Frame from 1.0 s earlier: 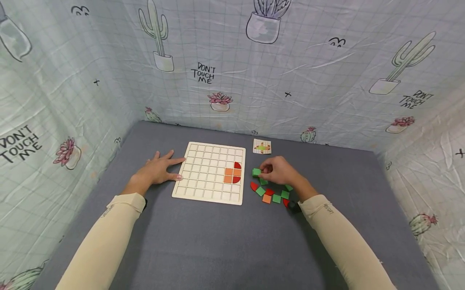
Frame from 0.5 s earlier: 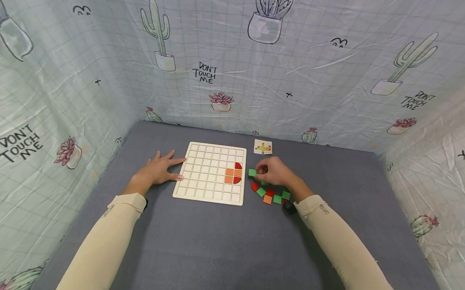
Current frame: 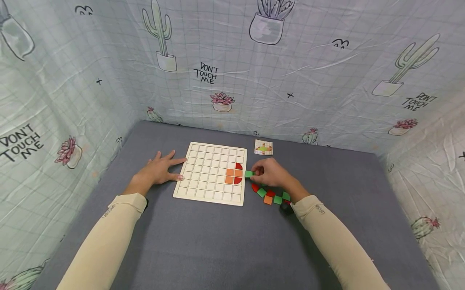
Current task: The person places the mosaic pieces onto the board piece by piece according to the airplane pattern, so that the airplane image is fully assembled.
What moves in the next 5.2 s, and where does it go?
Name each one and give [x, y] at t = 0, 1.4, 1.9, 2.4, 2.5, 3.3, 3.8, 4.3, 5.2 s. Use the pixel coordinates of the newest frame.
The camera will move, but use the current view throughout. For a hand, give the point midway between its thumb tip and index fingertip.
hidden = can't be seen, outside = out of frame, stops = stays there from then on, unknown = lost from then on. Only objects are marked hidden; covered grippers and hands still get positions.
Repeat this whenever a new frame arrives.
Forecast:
green square mosaic tile: [248, 174] [239, 174] [235, 174] [233, 174] [232, 174] [228, 173] [226, 171] [223, 171] [222, 171]
right hand: [250, 177] [240, 177] [237, 177] [234, 176] [234, 176] [229, 175] [226, 173] [224, 172] [223, 173]

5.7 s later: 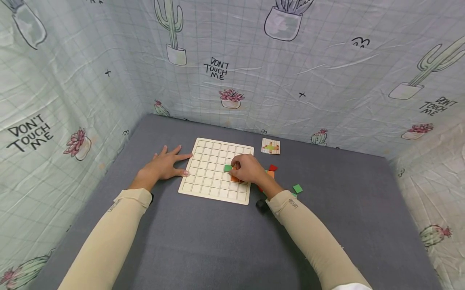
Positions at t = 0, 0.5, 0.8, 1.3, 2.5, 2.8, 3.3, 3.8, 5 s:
green square mosaic tile: [298, 188] [298, 188] [298, 188] hidden [298, 188] [298, 188] [296, 186] [289, 185] [269, 181]
right hand: [229, 171] [228, 169] [229, 168] [247, 169] [295, 187] [297, 190] [296, 190] [288, 188] [267, 186]

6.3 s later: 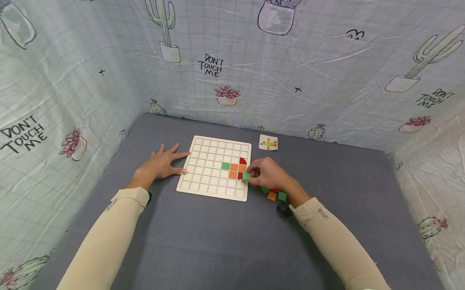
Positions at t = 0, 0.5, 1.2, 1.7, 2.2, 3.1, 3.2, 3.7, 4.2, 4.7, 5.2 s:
green square mosaic tile: [246, 176] [242, 176] [237, 175] [235, 176] [231, 176] [226, 174] stops
right hand: [246, 179] [241, 180] [236, 180] [234, 180] [230, 179] [225, 177] [224, 177] [223, 176] [223, 176] [249, 168] [261, 171]

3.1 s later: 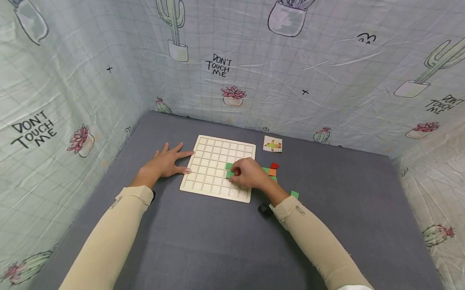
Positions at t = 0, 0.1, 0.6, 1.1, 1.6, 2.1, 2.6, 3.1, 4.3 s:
green square mosaic tile: [266, 170] [266, 170] [266, 170] [266, 170] [266, 170] [266, 170] [265, 171] [262, 170] [248, 173]
right hand: [229, 178] [228, 178] [227, 176] [227, 176] [253, 169] [265, 172] [264, 174] [261, 173] [248, 175]

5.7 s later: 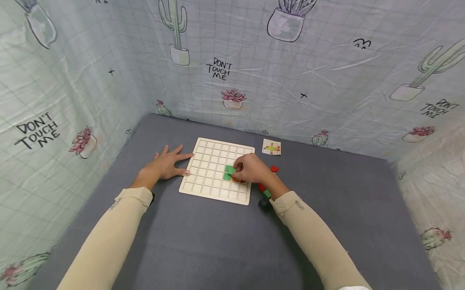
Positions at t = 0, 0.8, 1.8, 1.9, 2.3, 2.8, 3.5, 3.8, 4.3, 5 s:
green square mosaic tile: [232, 171] [228, 169] [222, 167] stops
right hand: [231, 174] [226, 173] [220, 171] [220, 171] [220, 170] [219, 170] [218, 169] [219, 169] [221, 166] [249, 170]

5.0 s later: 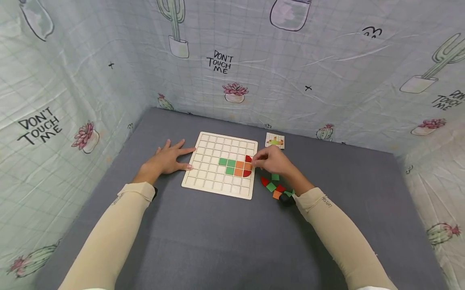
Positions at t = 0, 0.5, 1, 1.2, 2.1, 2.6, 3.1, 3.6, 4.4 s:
green square mosaic tile: [275, 177] [275, 177] [275, 177] [273, 178] [273, 179] [266, 174] [256, 174] [248, 173] [237, 172]
right hand: [251, 164] [275, 174] [276, 180] [276, 181] [273, 183] [266, 178] [256, 177] [248, 177] [237, 175]

